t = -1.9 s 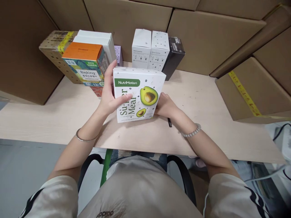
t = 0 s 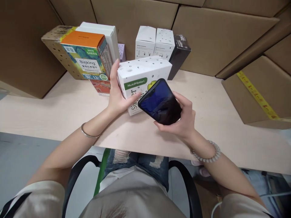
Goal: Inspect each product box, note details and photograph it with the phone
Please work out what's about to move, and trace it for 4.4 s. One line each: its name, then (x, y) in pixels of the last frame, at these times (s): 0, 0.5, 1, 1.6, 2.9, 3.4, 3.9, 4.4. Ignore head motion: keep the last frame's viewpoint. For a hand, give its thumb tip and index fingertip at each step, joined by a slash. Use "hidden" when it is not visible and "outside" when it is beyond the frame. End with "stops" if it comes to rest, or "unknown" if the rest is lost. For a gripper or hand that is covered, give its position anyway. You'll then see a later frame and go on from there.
white avocado Super Meal box: (141, 80) (140, 83) (138, 96) (45, 103) (61, 70) stops
black smartphone: (160, 103) (163, 101) (178, 98) (144, 113) (138, 109) (144, 103) (144, 100) hidden
dark brown BUJI snack box: (180, 54) (180, 54) (180, 54) (180, 54) (180, 54) (178, 55) (187, 88) (171, 95)
left hand: (139, 101)/(117, 61) (138, 98)/(115, 58) (129, 114)/(114, 78) (73, 118)/(6, 105) (138, 116)/(140, 104) (150, 117)/(153, 104) (151, 101)/(150, 85) (148, 111)/(149, 95)
right hand: (154, 120)/(171, 91) (154, 120)/(173, 90) (161, 123)/(178, 92) (144, 122)/(147, 106) (166, 80)/(177, 67) (169, 63)/(181, 60) (200, 86)/(184, 78) (174, 110)/(173, 95)

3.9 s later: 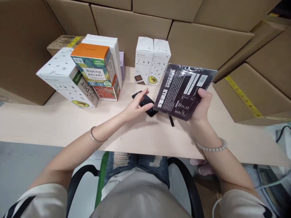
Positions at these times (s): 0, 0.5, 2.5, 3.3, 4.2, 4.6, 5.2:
black smartphone: (145, 104) hidden (147, 106) (151, 114) stops
dark brown BUJI snack box: (184, 92) (171, 100) (182, 90) (158, 114) (179, 95) (175, 96) (154, 97)
left hand: (152, 105)/(150, 89) (151, 115)/(150, 100) (140, 88)/(143, 89) (154, 104)/(149, 98) (157, 112)/(152, 97) (152, 107)/(147, 96) (141, 99)/(136, 85)
right hand: (196, 91)/(181, 83) (174, 112)/(172, 99) (170, 110)/(173, 99) (159, 116)/(160, 107) (179, 102)/(177, 93) (168, 111)/(170, 95) (178, 103)/(170, 100)

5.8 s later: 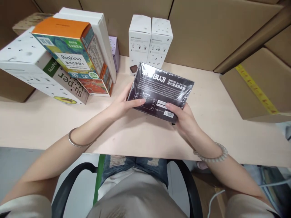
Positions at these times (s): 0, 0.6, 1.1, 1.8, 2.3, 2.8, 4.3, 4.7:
dark brown BUJI snack box: (160, 93) (154, 103) (156, 100) (143, 90) (140, 88) (141, 87) (146, 90) (144, 88)
black pen: (173, 122) (173, 122) (173, 122) (171, 114) (156, 117) (158, 118) (191, 113) (188, 110)
left hand: (147, 102)/(145, 80) (132, 81)/(144, 80) (139, 95)/(139, 81) (130, 75)/(128, 79) (128, 75)/(125, 77) (127, 79)/(121, 79) (138, 92)/(127, 76) (136, 87)/(126, 76)
right hand: (165, 102)/(167, 95) (166, 116)/(175, 101) (162, 111)/(175, 93) (169, 102)/(162, 103) (168, 106)/(165, 107) (170, 109)/(166, 110) (170, 101)/(172, 105) (177, 99)/(177, 99)

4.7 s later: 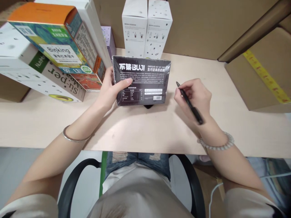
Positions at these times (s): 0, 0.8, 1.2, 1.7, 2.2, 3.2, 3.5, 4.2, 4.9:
black smartphone: (148, 106) (149, 100) (145, 97) (171, 90) (188, 77) (184, 84) (174, 88) (143, 109) (138, 106)
dark brown BUJI snack box: (141, 81) (131, 72) (131, 70) (130, 68) (130, 74) (130, 76) (133, 75) (93, 88) (80, 87)
black pen: (189, 103) (162, 112) stops
left hand: (132, 80)/(122, 69) (120, 73)/(107, 62) (120, 72)/(106, 62) (118, 71)/(105, 61) (124, 77)/(104, 62) (125, 81)/(107, 64) (132, 87)/(101, 49) (93, 103)/(80, 50) (112, 97)/(110, 76)
right hand: (178, 92)/(177, 91) (153, 100)/(154, 97) (144, 102)/(144, 94) (175, 106)/(176, 86) (174, 99)/(197, 68) (170, 108)/(196, 72) (167, 109)/(183, 75) (150, 120)/(146, 99) (135, 112)/(146, 98)

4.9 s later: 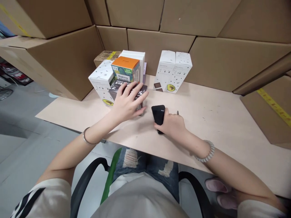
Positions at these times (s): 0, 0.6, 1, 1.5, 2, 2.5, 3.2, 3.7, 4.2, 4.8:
black smartphone: (159, 117) (162, 119) (162, 119) (162, 119) (162, 119) (162, 118) (176, 109) hidden hidden (185, 117)
black pen: (178, 113) (178, 113) (178, 113) (178, 113) (178, 113) (178, 113) (196, 125) hidden hidden hidden
white avocado Super Meal box: (179, 72) (179, 72) (179, 72) (179, 67) (185, 70) (210, 86) (224, 89) (203, 96) (201, 94) (196, 99)
left hand: (145, 106)/(148, 93) (149, 107)/(156, 95) (176, 117)/(187, 110) (172, 118)/(183, 112) (170, 117)/(179, 110) (163, 136)/(163, 119) (181, 122)/(178, 111) (172, 107)/(172, 104) (169, 109)/(166, 100) (169, 115)/(168, 94)
right hand: (156, 122)/(166, 112) (167, 95)/(172, 91) (173, 78)/(192, 66) (175, 77)/(190, 61) (180, 80)/(202, 69) (217, 92)/(226, 87) (236, 96)/(231, 96) unknown

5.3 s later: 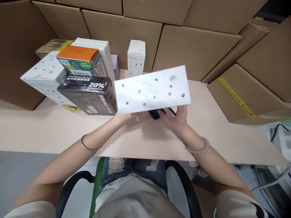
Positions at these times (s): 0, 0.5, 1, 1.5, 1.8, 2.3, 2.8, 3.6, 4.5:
white avocado Super Meal box: (152, 91) (150, 98) (153, 94) (153, 100) (152, 105) (155, 104) (150, 112) (151, 111) (151, 103)
left hand: (146, 111)/(142, 99) (134, 104)/(148, 99) (136, 100)/(148, 101) (137, 97)/(144, 93) (146, 108)/(139, 84) (147, 110)/(139, 83) (143, 121)/(133, 82) (145, 120)/(138, 91) (145, 106)/(142, 88)
right hand: (157, 114)/(165, 94) (152, 145)/(153, 115) (187, 118)/(173, 85) (170, 106)/(167, 84) (153, 113)/(164, 86) (155, 113)/(167, 87) (156, 122)/(180, 84) (163, 115)/(166, 95) (174, 113)/(173, 114)

